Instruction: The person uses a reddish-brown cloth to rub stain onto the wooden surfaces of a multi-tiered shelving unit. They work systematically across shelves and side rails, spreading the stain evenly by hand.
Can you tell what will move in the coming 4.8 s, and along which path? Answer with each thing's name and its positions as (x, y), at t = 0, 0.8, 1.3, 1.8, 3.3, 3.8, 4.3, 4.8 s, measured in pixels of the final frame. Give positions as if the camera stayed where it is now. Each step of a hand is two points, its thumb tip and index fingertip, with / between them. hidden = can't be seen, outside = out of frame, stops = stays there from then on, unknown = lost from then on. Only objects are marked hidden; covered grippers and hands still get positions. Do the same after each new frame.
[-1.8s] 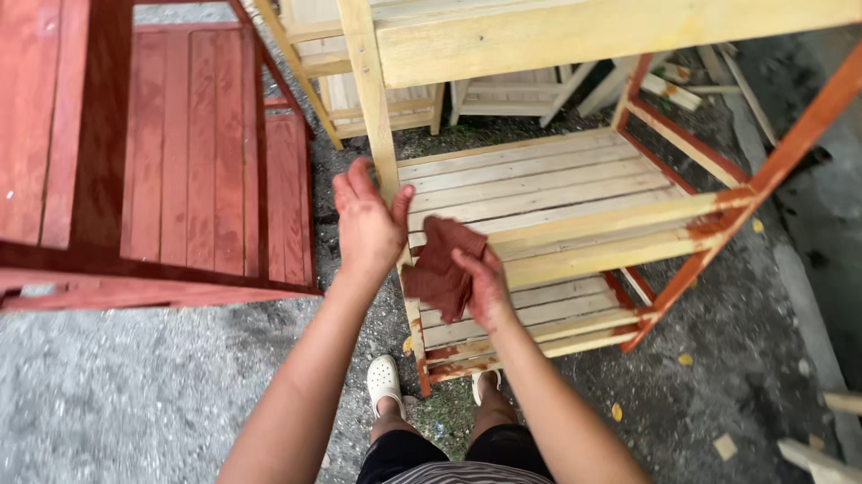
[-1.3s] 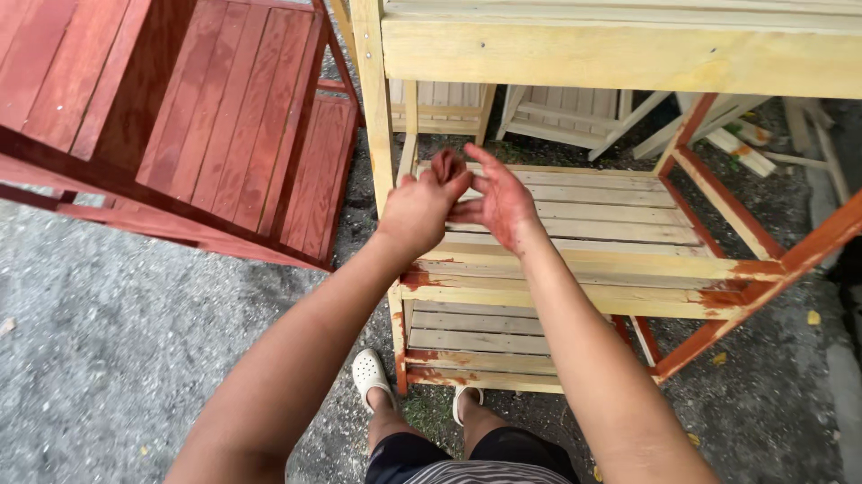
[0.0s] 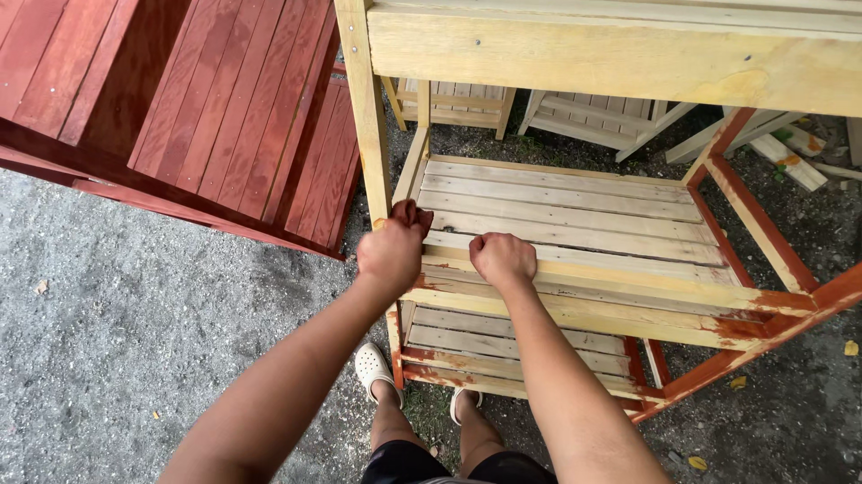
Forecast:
reddish-brown staining cloth: (408, 219) (443, 203) (457, 225) (442, 251) (427, 220) (425, 233) (421, 212) (428, 214)
left hand: (412, 244)/(420, 229) (436, 217)/(441, 203) (439, 248)/(444, 219) (414, 273)/(425, 259) (429, 246)/(429, 229) (420, 254)/(416, 237) (434, 197)/(425, 190) (438, 227)/(434, 211)
right hand: (478, 240)/(480, 254) (476, 238)/(479, 251) (474, 245)/(484, 252) (476, 262)/(483, 261) (491, 252)/(497, 265) stops

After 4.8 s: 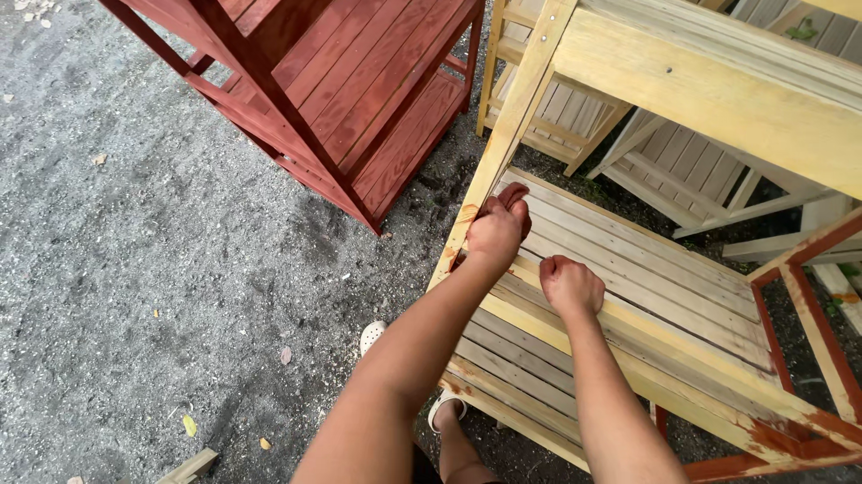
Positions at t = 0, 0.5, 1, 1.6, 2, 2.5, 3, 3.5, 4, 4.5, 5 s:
reddish-brown staining cloth: (506, 207) (506, 228) (519, 227) (505, 244) (539, 207) (532, 172) (542, 147) (531, 141) (522, 140) (529, 149) (519, 144)
left hand: (512, 221)/(512, 206) (484, 248)/(489, 235) (513, 236)/(516, 219) (479, 264)/(505, 240) (522, 226)/(530, 182) (501, 181)/(523, 157) (588, 19)/outside (585, 30)/outside (587, 31)/outside (585, 29)/outside (583, 31)/outside
right hand: (551, 259)/(550, 272) (544, 262)/(545, 277) (547, 264)/(548, 277) (542, 266)/(542, 279) (566, 229)/(560, 218) (554, 166)/(539, 150) (542, 154)/(545, 127) (517, 108)/(541, 91) (523, 126)/(536, 118) (525, 130)/(545, 104) (519, 131)/(540, 83)

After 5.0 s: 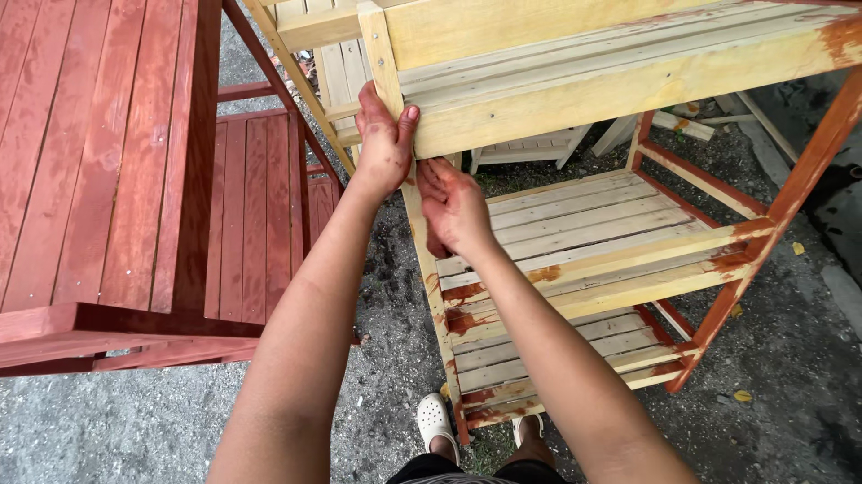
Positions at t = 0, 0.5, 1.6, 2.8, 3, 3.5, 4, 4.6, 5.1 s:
reddish-brown staining cloth: (435, 210) (424, 206) (431, 232) (449, 235) (478, 220) (480, 207) (436, 216) (416, 223) (425, 225)
left hand: (415, 109)/(374, 78) (414, 109)/(370, 80) (418, 106)/(369, 80) (405, 103)/(371, 79) (365, 114)/(363, 111) (491, 227)/(473, 185) (354, 182)/(380, 175) (433, 144)/(419, 161) (423, 162)/(413, 154)
right hand: (428, 201)/(417, 161) (418, 209)/(426, 170) (434, 222)/(432, 182) (482, 218)/(464, 207) (534, 184)/(473, 180) (488, 218)/(471, 168) (505, 216)/(486, 214) (417, 282)/(473, 218) (495, 202)/(479, 183)

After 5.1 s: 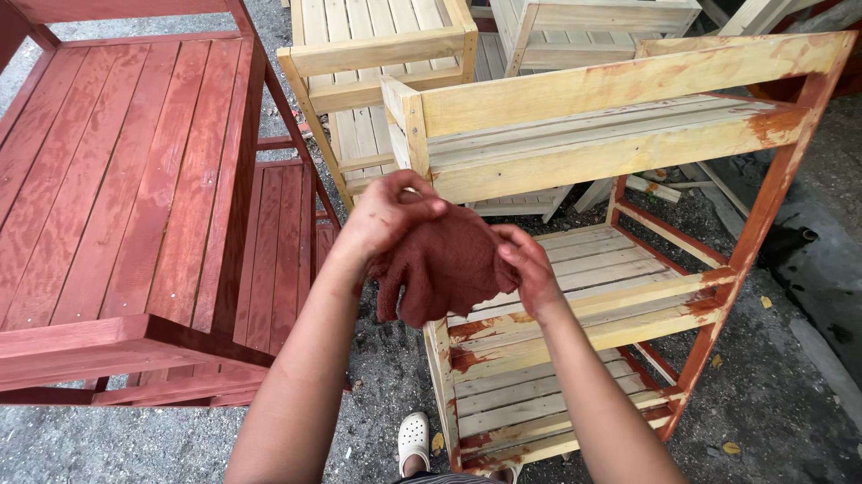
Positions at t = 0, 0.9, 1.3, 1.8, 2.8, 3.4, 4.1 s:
reddish-brown staining cloth: (440, 262) (485, 258) (507, 237) (452, 198) (454, 208) (466, 192) (481, 186)
left hand: (443, 208)/(434, 201) (463, 241)/(468, 236) (458, 253)/(452, 252) (399, 106)/(390, 97) (432, 105)/(428, 93) (422, 107)/(420, 95) (411, 104)/(410, 97)
right hand: (501, 244)/(486, 228) (566, 251)/(508, 231) (521, 211)/(525, 199) (439, 172)/(441, 162) (434, 196)/(431, 191) (467, 167)/(463, 160) (485, 172)/(474, 157)

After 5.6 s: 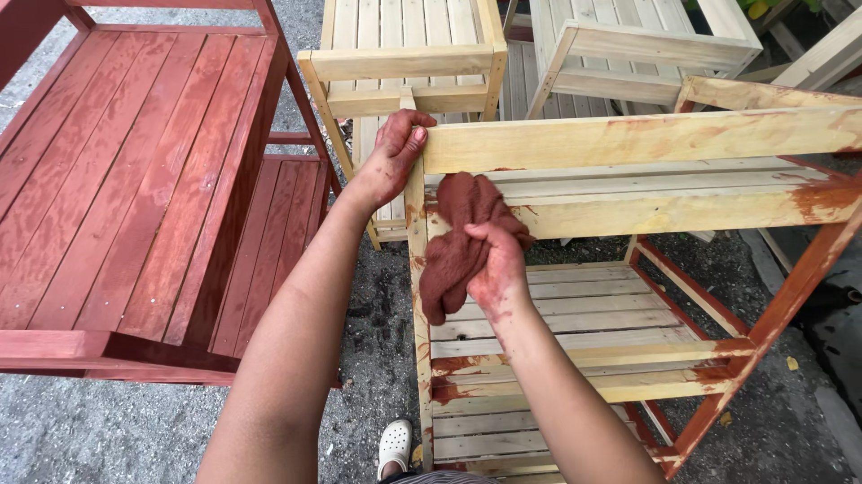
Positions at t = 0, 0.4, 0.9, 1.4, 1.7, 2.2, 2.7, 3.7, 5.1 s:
reddish-brown staining cloth: (462, 238) (430, 233) (483, 257) (446, 239) (460, 238) (504, 297) (493, 338) (568, 427) (689, 342)
left hand: (424, 132)/(430, 124) (425, 129)/(430, 122) (425, 128)/(432, 122) (434, 130)/(438, 121) (438, 134)/(442, 122) (428, 182)/(398, 148) (414, 348)/(421, 347) (579, 431)/(578, 424) (720, 354)/(690, 335)
right hand: (472, 230)/(460, 208) (423, 218)/(417, 215) (487, 243)/(485, 221) (411, 229)/(427, 240) (438, 241)/(444, 244) (509, 296)/(507, 269) (538, 304)/(485, 299) (567, 394)/(576, 383) (712, 355)/(741, 349)

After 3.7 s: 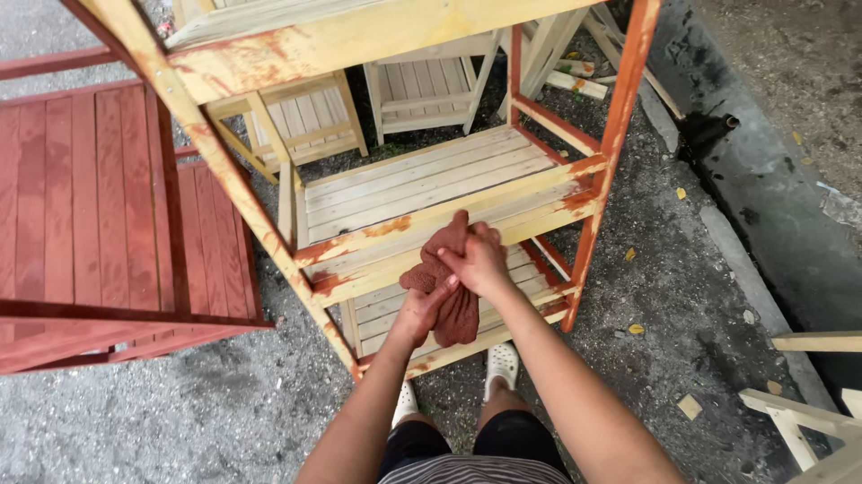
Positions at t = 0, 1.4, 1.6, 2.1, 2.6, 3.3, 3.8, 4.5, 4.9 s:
reddish-brown staining cloth: (447, 280) (557, 177) (560, 177) (571, 173) (579, 176) (526, 176) (564, 156) (554, 154) (545, 160)
left hand: (454, 279)/(459, 276) (584, 179)/(559, 170) (574, 180)/(562, 175) (577, 191)/(573, 182) (585, 195)/(578, 188) (552, 179)/(540, 178) (590, 166)/(574, 161) (569, 160)/(559, 159) (569, 154)/(555, 155)
right hand: (441, 249)/(447, 238) (581, 184)/(606, 172) (582, 185)/(610, 168) (586, 188)/(612, 167) (589, 189)/(614, 167) (589, 185)/(622, 172) (592, 178)/(624, 158) (589, 184)/(617, 165) (588, 181)/(618, 166)

